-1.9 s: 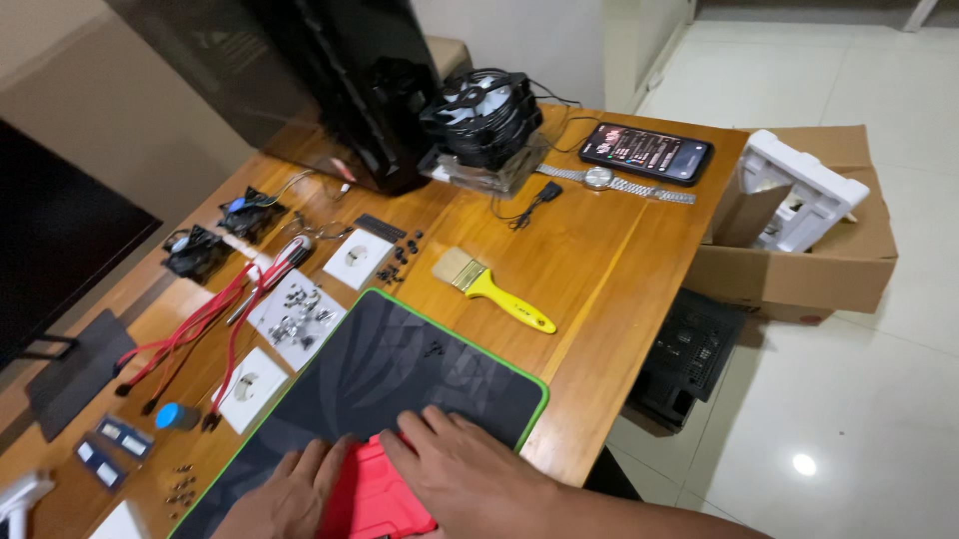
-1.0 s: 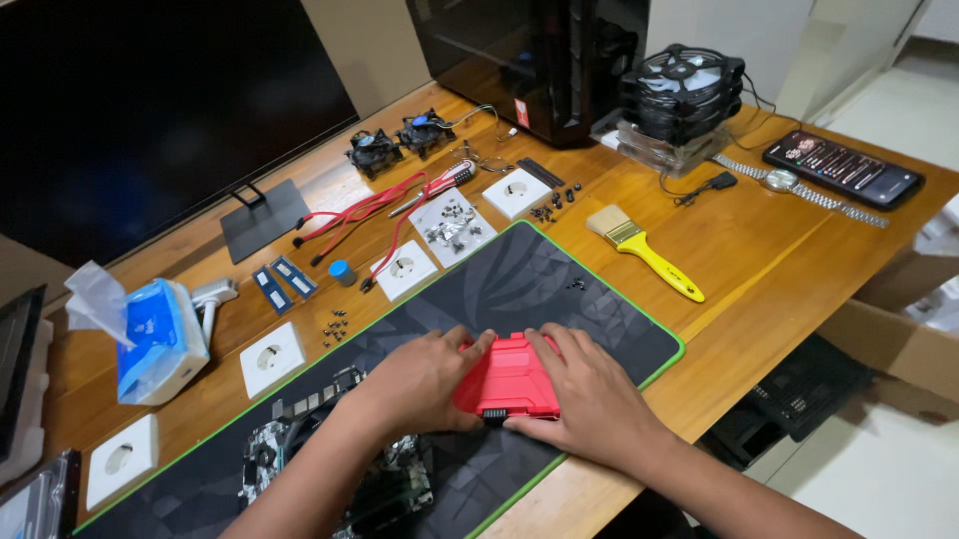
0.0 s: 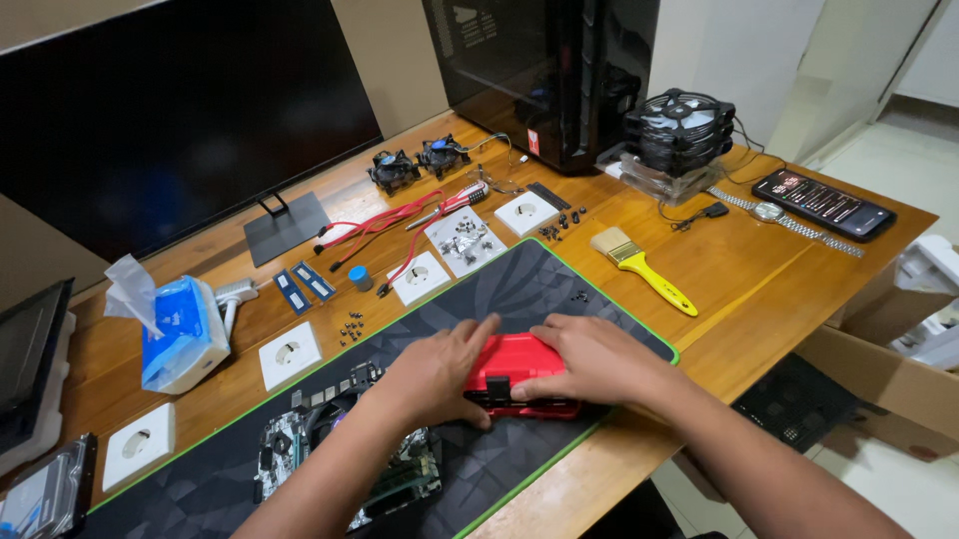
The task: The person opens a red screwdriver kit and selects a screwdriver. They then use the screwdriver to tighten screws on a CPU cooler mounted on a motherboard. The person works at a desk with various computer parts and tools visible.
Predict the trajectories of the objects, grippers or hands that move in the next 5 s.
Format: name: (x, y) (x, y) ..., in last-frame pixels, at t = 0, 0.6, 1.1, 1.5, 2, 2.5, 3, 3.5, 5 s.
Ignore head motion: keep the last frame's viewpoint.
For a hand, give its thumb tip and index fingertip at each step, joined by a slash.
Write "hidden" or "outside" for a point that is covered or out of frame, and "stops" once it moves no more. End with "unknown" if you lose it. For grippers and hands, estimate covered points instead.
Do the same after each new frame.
red screwdriver kit case: (517, 374) (517, 346) (518, 372) (513, 378) (516, 373) (518, 383) (515, 381) (516, 378) (504, 380)
red and black screwdriver handle: hidden (517, 290) (543, 323) (546, 334) (549, 346) (550, 357) (549, 354) (551, 349) (453, 261)
left hand: (484, 428)/(496, 318) (483, 430)/(465, 290) (437, 405)/(468, 345) (415, 394)/(466, 331) (511, 465)/(487, 332) (512, 463)/(501, 338) (513, 459)/(499, 336) (515, 456)/(500, 335) (463, 254)/(480, 241)
right hand: (514, 400)/(533, 337) (524, 281)/(523, 288) (559, 320)/(575, 327) (563, 336)/(579, 338) (517, 314)/(532, 308) (509, 304)/(521, 303) (510, 307)/(535, 308) (513, 302)/(538, 307) (477, 292)/(485, 286)

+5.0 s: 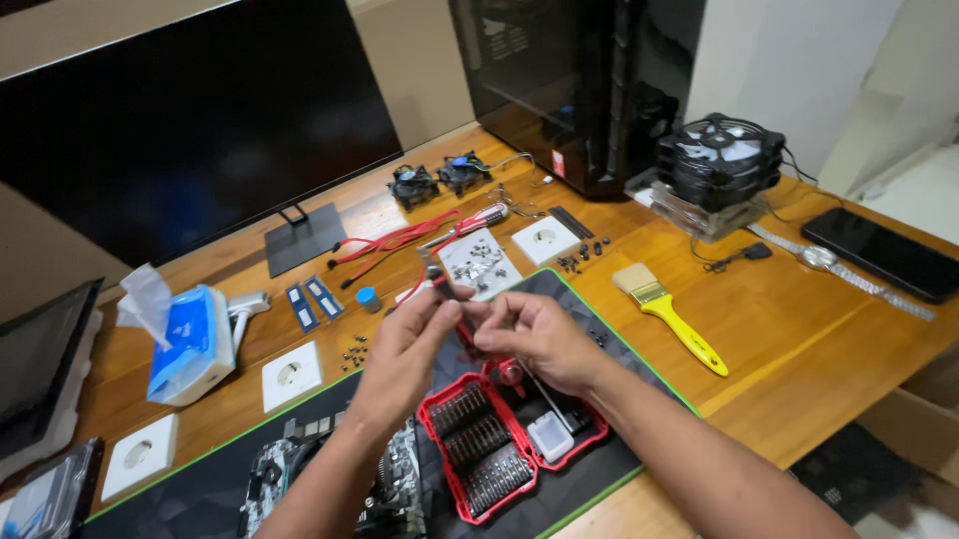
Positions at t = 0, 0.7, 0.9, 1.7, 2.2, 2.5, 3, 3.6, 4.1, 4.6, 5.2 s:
red screwdriver kit case: (509, 427) (509, 427) (509, 427) (509, 427) (509, 427) (509, 427) (509, 427) (509, 427) (502, 415) (493, 427) (533, 412)
red and black screwdriver handle: (453, 307) (258, 360) (233, 378) (224, 378) (228, 397) (239, 403) (258, 398) (290, 391) (313, 402) (324, 405) (381, 412)
left hand: (460, 307)/(481, 291) (240, 354)/(298, 326) (216, 371)/(262, 348) (213, 407)/(277, 398) (237, 407)/(279, 402) (259, 411)/(298, 385) (276, 410)/(311, 394) (319, 391)/(288, 417) (341, 408)/(318, 425) (355, 408)/(316, 426) (396, 431)/(382, 437)
right hand: (477, 340)/(488, 332) (349, 342)/(343, 320) (259, 354)/(254, 331) (229, 375)/(231, 352) (228, 384)/(246, 370) (225, 398)/(240, 385) (273, 359)/(280, 352) (362, 393)/(386, 401) (438, 491)/(461, 453) (483, 526)/(471, 492) (522, 496)/(596, 390)

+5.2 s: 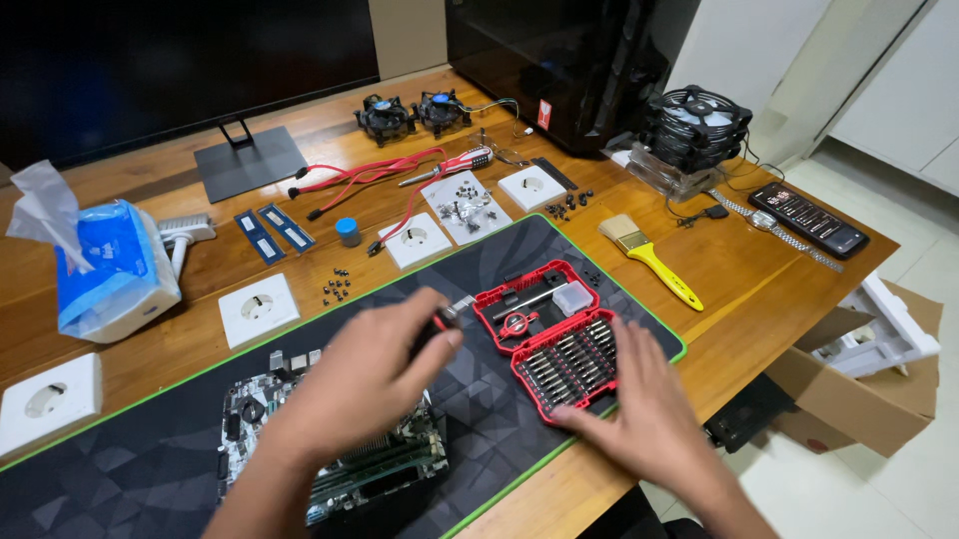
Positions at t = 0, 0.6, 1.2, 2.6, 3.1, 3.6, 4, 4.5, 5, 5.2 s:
red screwdriver kit case: (548, 338) (535, 339) (530, 347) (500, 259) (346, 229) (351, 241) stops
red and black screwdriver handle: (439, 320) (521, 410) (519, 416) hidden (208, 269) (215, 276) (226, 279) stops
left hand: (459, 338)/(437, 347) (509, 409)/(507, 395) (497, 403)/(507, 373) (501, 341)/(466, 265) (260, 227)/(194, 170) (271, 245)/(215, 182) (269, 251)/(217, 190) (266, 251)/(212, 195) (268, 249)/(214, 192) (276, 254)/(221, 195)
right hand: (548, 412)/(612, 316) (543, 423)/(584, 312) (596, 406)/(585, 316) (583, 252)/(590, 219) (442, 208)/(444, 157) (441, 244)/(447, 176) (441, 257)/(447, 181) (430, 267)/(436, 175) stops

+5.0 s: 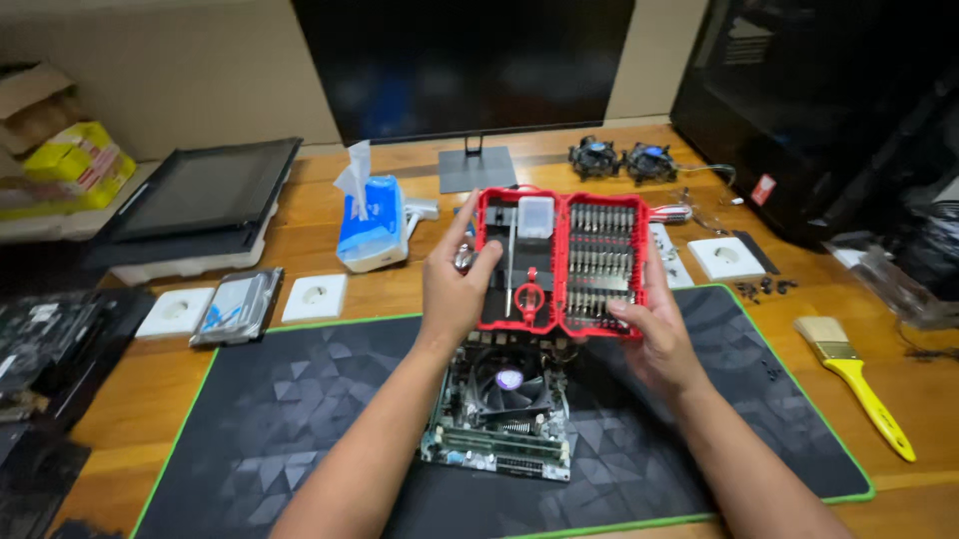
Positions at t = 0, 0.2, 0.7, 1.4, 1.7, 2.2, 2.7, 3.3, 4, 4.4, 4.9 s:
red screwdriver kit case: (560, 264) (560, 266) (559, 266) (556, 269) (555, 267) (559, 268) (561, 271) (560, 269) (563, 266) (560, 269) (603, 294)
red and black screwdriver handle: (463, 258) (464, 261) (464, 261) (460, 258) (459, 256) (464, 258) (466, 258) (466, 259) (467, 263) (471, 260) (499, 275)
left hand: (495, 247)/(476, 195) (499, 252)/(479, 198) (502, 249)/(483, 193) (505, 250)/(489, 200) (502, 246)/(484, 197) (508, 244)/(484, 189) (516, 242)/(489, 192) (511, 244)/(488, 191) (507, 237)/(486, 184) (513, 240)/(489, 189) (545, 260)/(527, 216)
right hand: (619, 302)/(648, 226) (622, 303)/(652, 229) (634, 303)/(656, 237) (635, 304)/(652, 235) (633, 305)/(659, 228) (631, 300)/(649, 233) (617, 302)/(645, 233) (614, 302)/(646, 228) (606, 303)/(652, 224) (642, 280)/(662, 232) (684, 300)/(696, 259)

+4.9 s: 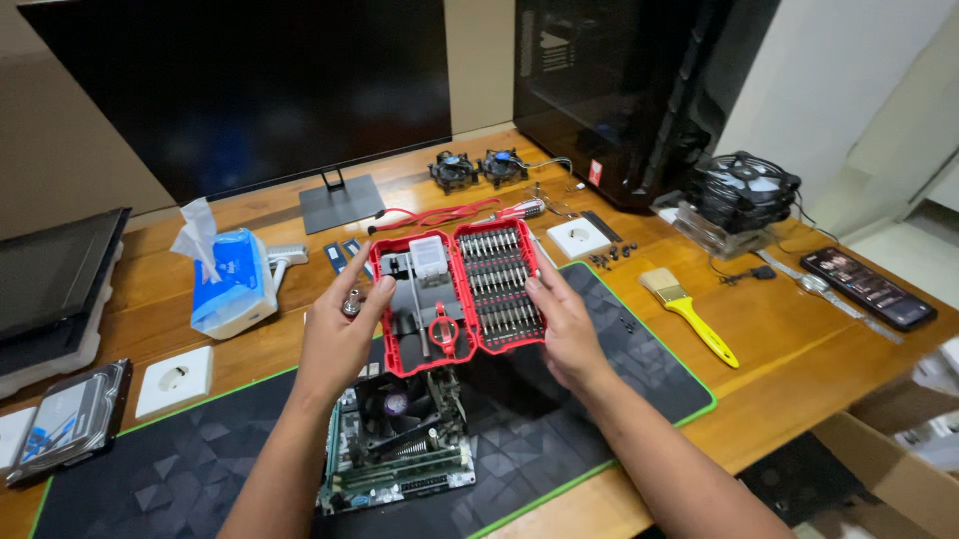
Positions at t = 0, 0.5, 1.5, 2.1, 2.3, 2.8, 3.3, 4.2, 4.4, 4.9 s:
red screwdriver kit case: (462, 296) (533, 349) (531, 383) stops
red and black screwdriver handle: (351, 304) (449, 331) (485, 354) (540, 328) (552, 373) (591, 420) (612, 421) (588, 457) (589, 452) (590, 463)
left hand: (389, 279)/(367, 240) (471, 354)/(455, 303) (467, 361)/(466, 356) (571, 324)/(540, 355) (582, 326)/(574, 368) (577, 354)/(539, 401) (517, 387)/(543, 386) (544, 400)/(540, 406) (546, 433)/(546, 401) (549, 427)/(539, 408)
right hand: (533, 283)/(536, 245) (604, 337)/(597, 318) (592, 382)/(597, 383) (571, 399)/(579, 367) (550, 439)/(578, 382) (590, 444)/(586, 403) (608, 441)/(598, 409) (584, 474)/(573, 442) (588, 473)/(577, 439) (598, 491)/(584, 455)

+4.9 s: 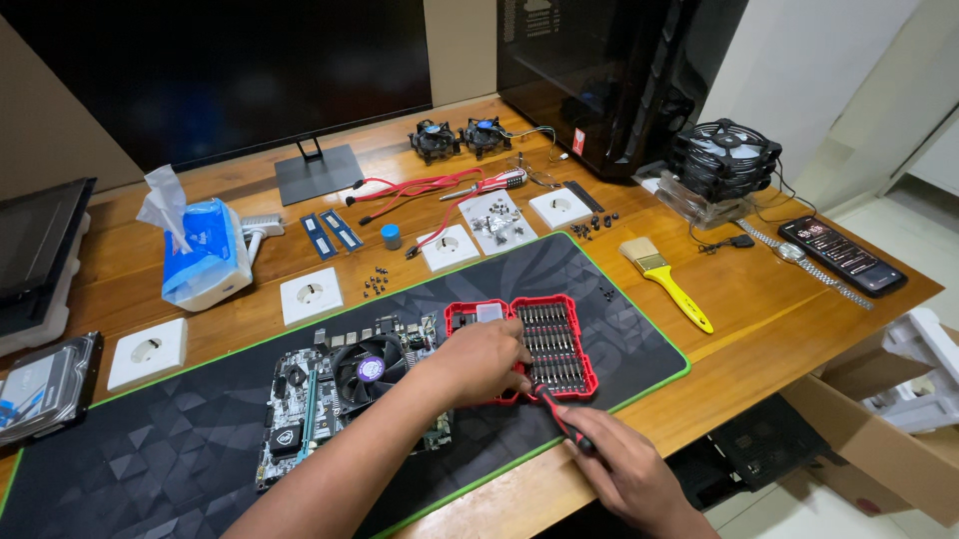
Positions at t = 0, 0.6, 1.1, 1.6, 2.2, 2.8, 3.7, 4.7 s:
red and black screwdriver handle: (566, 424) (575, 415) (589, 411) (637, 363) (618, 337) (470, 183) (388, 201) (391, 210)
small metal screwdriver bit: hidden hidden hidden hidden (484, 301) (288, 240) (281, 227) (288, 232)
left hand: (529, 392)/(520, 374) (522, 371)/(520, 376) (531, 375)/(528, 376) (556, 346)/(554, 350) (467, 297)/(473, 301) (258, 239)/(266, 239) (252, 233)/(260, 231) (264, 236)/(266, 236)
right hand: (574, 450)/(560, 416) (579, 439)/(570, 402) (594, 429)/(587, 399) (633, 382)/(640, 348) (611, 352)/(628, 353) (473, 200)/(474, 181) (382, 218)/(380, 199) (387, 226)/(383, 208)

